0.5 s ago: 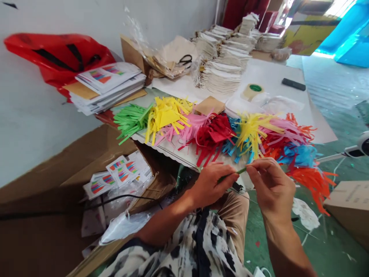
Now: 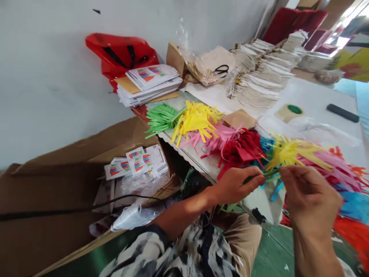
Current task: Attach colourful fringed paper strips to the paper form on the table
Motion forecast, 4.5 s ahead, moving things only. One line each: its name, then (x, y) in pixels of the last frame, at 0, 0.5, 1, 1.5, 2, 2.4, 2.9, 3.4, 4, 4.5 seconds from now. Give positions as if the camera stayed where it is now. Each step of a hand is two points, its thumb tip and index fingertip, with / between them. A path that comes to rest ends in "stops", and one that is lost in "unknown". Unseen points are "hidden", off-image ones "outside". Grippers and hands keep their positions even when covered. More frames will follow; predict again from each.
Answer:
light green rolled paper tassel: (266, 175) (280, 142) stops
left hand: (266, 180)/(264, 182) (175, 122)/(171, 116) (172, 116)/(174, 117) (175, 122)/(171, 119) (176, 123)/(176, 120) (173, 109)/(172, 112) (173, 107)/(172, 110) (174, 116)/(173, 119) (175, 116)/(173, 124) (174, 120)/(174, 123)

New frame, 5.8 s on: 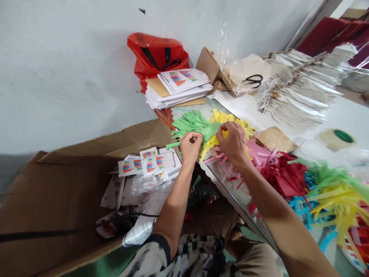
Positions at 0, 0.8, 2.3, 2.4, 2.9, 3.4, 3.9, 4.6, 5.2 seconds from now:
stack of green fringed paper: (190, 125) (189, 125) (191, 126) (190, 126) (201, 121) (189, 101) (192, 109) (195, 118) (193, 120)
light green fringed paper sheet: (210, 129) (209, 127) (214, 127) (212, 127) (219, 111) (237, 112) (290, 116) outside outside
left hand: (201, 136)/(202, 137) (202, 136)/(203, 132) (206, 133)/(201, 134) (211, 137)/(202, 131) (191, 122)/(199, 115) (180, 93)/(173, 89) unknown
right hand: (220, 130)/(218, 132) (217, 129)/(217, 131) (225, 124)/(225, 124) (224, 125)/(223, 125) (237, 109)/(237, 109) (269, 110)/(270, 111) (318, 116)/(328, 115) outside outside

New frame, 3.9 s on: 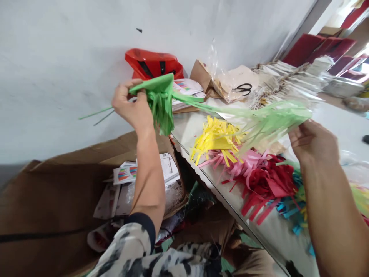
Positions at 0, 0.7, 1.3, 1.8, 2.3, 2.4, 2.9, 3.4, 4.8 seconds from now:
stack of green fringed paper: (185, 117) (189, 125) stops
light green fringed paper sheet: (274, 122) (335, 166) (354, 264) outside (296, 252) (293, 251) (306, 258) (322, 266) (313, 268)
right hand: (298, 121)/(305, 120) outside outside outside (327, 268)/(323, 259) (318, 262)/(315, 251) outside/(306, 262) outside/(305, 273) outside

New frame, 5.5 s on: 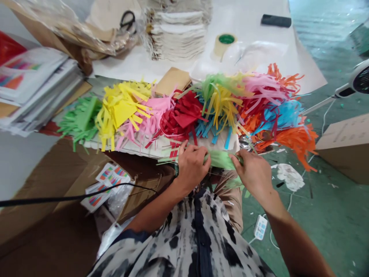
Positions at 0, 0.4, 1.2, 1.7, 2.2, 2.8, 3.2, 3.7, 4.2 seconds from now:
light green fringed paper sheet: (220, 159) (229, 162) (224, 161) (231, 158) (233, 165) (225, 166) (221, 165) (221, 164) (214, 164)
left hand: (208, 154)/(207, 155) (228, 180)/(233, 168) (213, 172)/(213, 169) (229, 171)/(229, 163) (221, 171)/(224, 167) (214, 171)/(218, 168) (210, 162)/(207, 164) (210, 160)/(209, 157) (187, 159)/(193, 163)
right hand: (231, 156)/(238, 158) (242, 154)/(246, 153) (239, 175)/(235, 166) (237, 167)/(233, 165) (254, 174)/(246, 171) (230, 177)/(228, 173) (231, 165)/(236, 169) (232, 164)/(237, 166) (237, 179)/(230, 174)

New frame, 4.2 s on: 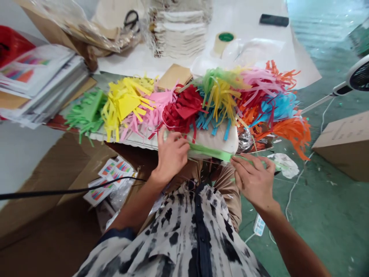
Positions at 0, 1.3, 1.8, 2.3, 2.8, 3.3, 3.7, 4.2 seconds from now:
light green fringed paper sheet: (213, 153) (220, 153) (221, 153) (227, 155) (225, 153) (226, 154) (220, 157) (212, 167)
left hand: (188, 148)/(194, 152) (209, 149)/(204, 148) (206, 152)/(212, 154) (222, 156)/(221, 157) (219, 151)/(215, 149) (212, 147)/(217, 147) (214, 165)/(217, 162) (223, 163)/(217, 162)
right hand: (236, 168)/(229, 163) (234, 157)/(235, 158) (237, 162)/(231, 157) (235, 161)/(233, 157) (232, 155)/(233, 156) (236, 155)/(236, 153) (224, 165)/(223, 160) (230, 156)/(224, 154)

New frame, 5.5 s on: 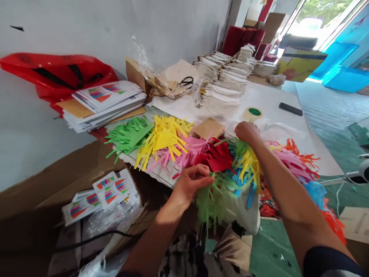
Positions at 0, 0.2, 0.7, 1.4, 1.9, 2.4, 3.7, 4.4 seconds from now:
light green fringed paper sheet: (213, 197) (211, 195) (204, 216) (224, 244) (229, 250) (237, 249) (276, 142) (232, 154)
left hand: (216, 181)/(207, 179) (213, 174)/(204, 175) (218, 189)/(213, 187) (251, 246)/(247, 243) (256, 256)/(253, 252) (264, 261)/(256, 240) (218, 212)/(213, 219) outside
right hand: (236, 131)/(236, 131) (233, 133)/(234, 130) (239, 130)/(239, 129) (258, 249)/(254, 248) (263, 258)/(257, 257) (262, 256)/(260, 243) (271, 151)/(262, 141) outside

